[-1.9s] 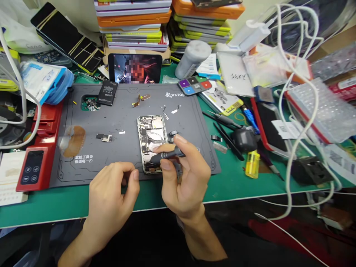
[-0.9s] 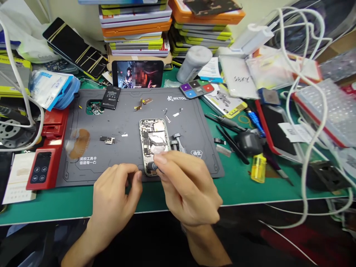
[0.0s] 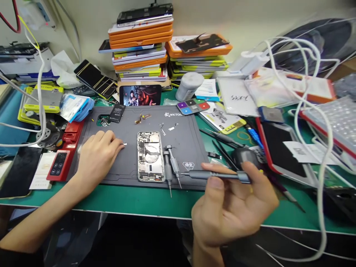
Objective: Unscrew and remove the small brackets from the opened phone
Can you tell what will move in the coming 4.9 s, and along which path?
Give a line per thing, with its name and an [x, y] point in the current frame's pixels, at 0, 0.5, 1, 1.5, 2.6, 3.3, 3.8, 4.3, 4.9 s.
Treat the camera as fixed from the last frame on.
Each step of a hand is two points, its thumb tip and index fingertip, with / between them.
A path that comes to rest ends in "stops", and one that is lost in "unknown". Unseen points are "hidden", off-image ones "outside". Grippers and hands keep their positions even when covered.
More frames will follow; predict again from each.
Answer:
gray precision screwdriver: [212, 175] [213, 180] [212, 180] [211, 178] [135, 150] [156, 159] [153, 159] stops
left hand: [123, 144]/[119, 145] [127, 158]/[126, 159] [139, 161]/[137, 163] [140, 163]/[139, 163] [123, 175]/[119, 190] [132, 174]/[137, 169] [129, 176]/[136, 173] [128, 178]/[134, 178] [129, 182]/[136, 179]
right hand: [202, 174]/[254, 170] [198, 179]/[253, 176] [198, 179]/[250, 174] [200, 179]/[248, 171] [137, 155]/[131, 153] [161, 152]/[165, 136] [158, 154]/[161, 140] [160, 153]/[159, 141] [160, 153]/[158, 142]

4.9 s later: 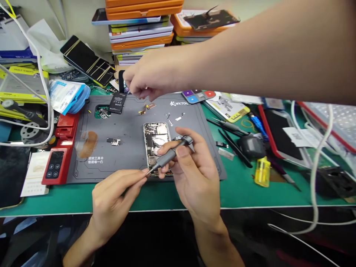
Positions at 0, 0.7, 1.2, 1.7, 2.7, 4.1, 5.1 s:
gray precision screwdriver: [170, 155] [168, 154] [167, 156] [164, 155] [164, 156] [173, 146] [164, 146]
left hand: [140, 180]/[149, 176] [139, 181]/[149, 175] [140, 182]/[149, 176] [138, 181]/[149, 176] [138, 183]/[150, 178] [145, 165]/[151, 157] [141, 167]/[150, 158]
right hand: [179, 145]/[174, 132] [177, 145]/[173, 132] [174, 146]/[172, 134] [170, 144]/[167, 131] [171, 144]/[167, 132] [167, 152]/[184, 131] [160, 150]/[167, 128]

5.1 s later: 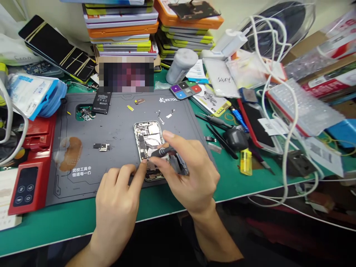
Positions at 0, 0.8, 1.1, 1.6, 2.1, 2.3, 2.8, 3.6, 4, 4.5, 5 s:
gray precision screwdriver: [162, 152] [162, 156] [161, 154] [162, 154] [167, 155] [168, 154] [168, 152] [168, 153] [202, 159] [182, 160] [179, 160]
left hand: [135, 175]/[144, 163] [137, 172]/[145, 162] [137, 172]/[144, 162] [137, 172]/[145, 161] [137, 172]/[145, 161] [137, 173]/[145, 161] [139, 172]/[144, 161] [131, 191]/[136, 206] [133, 182]/[139, 186] [144, 184]/[149, 183] [144, 184]/[149, 181]
right hand: [156, 156]/[165, 133] [159, 161]/[163, 141] [159, 159]/[159, 137] [169, 154]/[161, 137] [173, 154]/[171, 137] [176, 153]/[171, 137] [167, 154]/[172, 133] [159, 156]/[175, 133] [186, 164]/[233, 133] [178, 164]/[198, 129] [177, 165]/[193, 131]

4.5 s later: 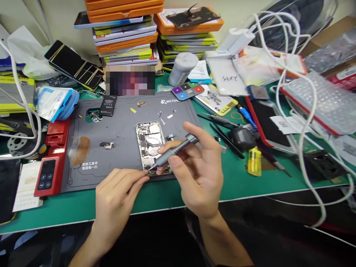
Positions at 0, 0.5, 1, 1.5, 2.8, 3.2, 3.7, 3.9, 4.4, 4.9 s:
gray precision screwdriver: [171, 154] [169, 154] [168, 153] [168, 153] [170, 147] [157, 149] [151, 153] [150, 151] [152, 153] [166, 159]
left hand: [144, 178]/[148, 177] [144, 177]/[148, 175] [142, 178]/[150, 174] [143, 179]/[150, 175] [144, 178]/[151, 174] [144, 178]/[150, 174] [143, 179]/[150, 174] [143, 179]/[150, 174] [144, 179]/[151, 174] [145, 178]/[142, 169]
right hand: [170, 157]/[183, 126] [169, 159]/[179, 128] [169, 158]/[180, 127] [168, 158]/[175, 127] [163, 156]/[191, 131] [152, 157]/[160, 135] [149, 157]/[149, 138] [149, 155]/[151, 136] [152, 155]/[154, 138] [163, 167]/[181, 136]

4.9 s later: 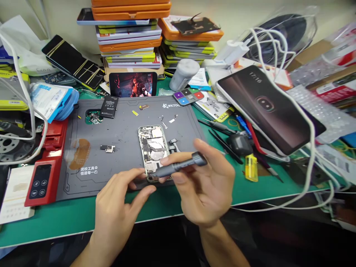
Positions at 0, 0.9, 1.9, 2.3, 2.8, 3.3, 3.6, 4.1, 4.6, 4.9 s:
gray precision screwdriver: [178, 166] [174, 152] [170, 153] [170, 155] [170, 154] [173, 154] [171, 153] [164, 156] [167, 154] [167, 154]
left hand: [150, 185]/[147, 174] [146, 170]/[149, 163] stops
right hand: [172, 174]/[199, 143] [166, 160]/[189, 138] [165, 160]/[180, 139] [164, 161]/[179, 141] [163, 160]/[175, 141] [166, 162]/[187, 141] [164, 161]/[184, 140] [161, 161]/[163, 145] [161, 161]/[175, 139] [161, 161]/[175, 140]

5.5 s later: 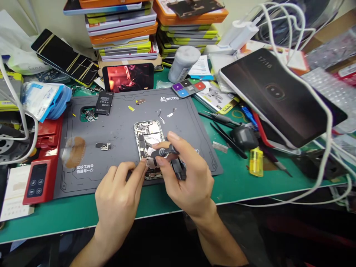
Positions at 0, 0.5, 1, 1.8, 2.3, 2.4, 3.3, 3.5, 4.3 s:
gray precision screwdriver: [164, 152] [188, 156] [192, 155] [182, 163] [177, 163] [176, 162] [174, 157] stops
left hand: [141, 168]/[143, 160] [132, 175]/[139, 179] [127, 181]/[131, 194] [137, 181]/[142, 181] [139, 181]/[144, 181] [141, 182]/[145, 182] [139, 186]/[148, 184] stops
right hand: [160, 159]/[176, 137] [174, 163]/[221, 139] [183, 163]/[222, 132] [177, 172]/[209, 139] [172, 171]/[197, 136] [173, 170]/[195, 135] [175, 159]/[187, 127] [176, 161]/[187, 127] [175, 159]/[185, 125]

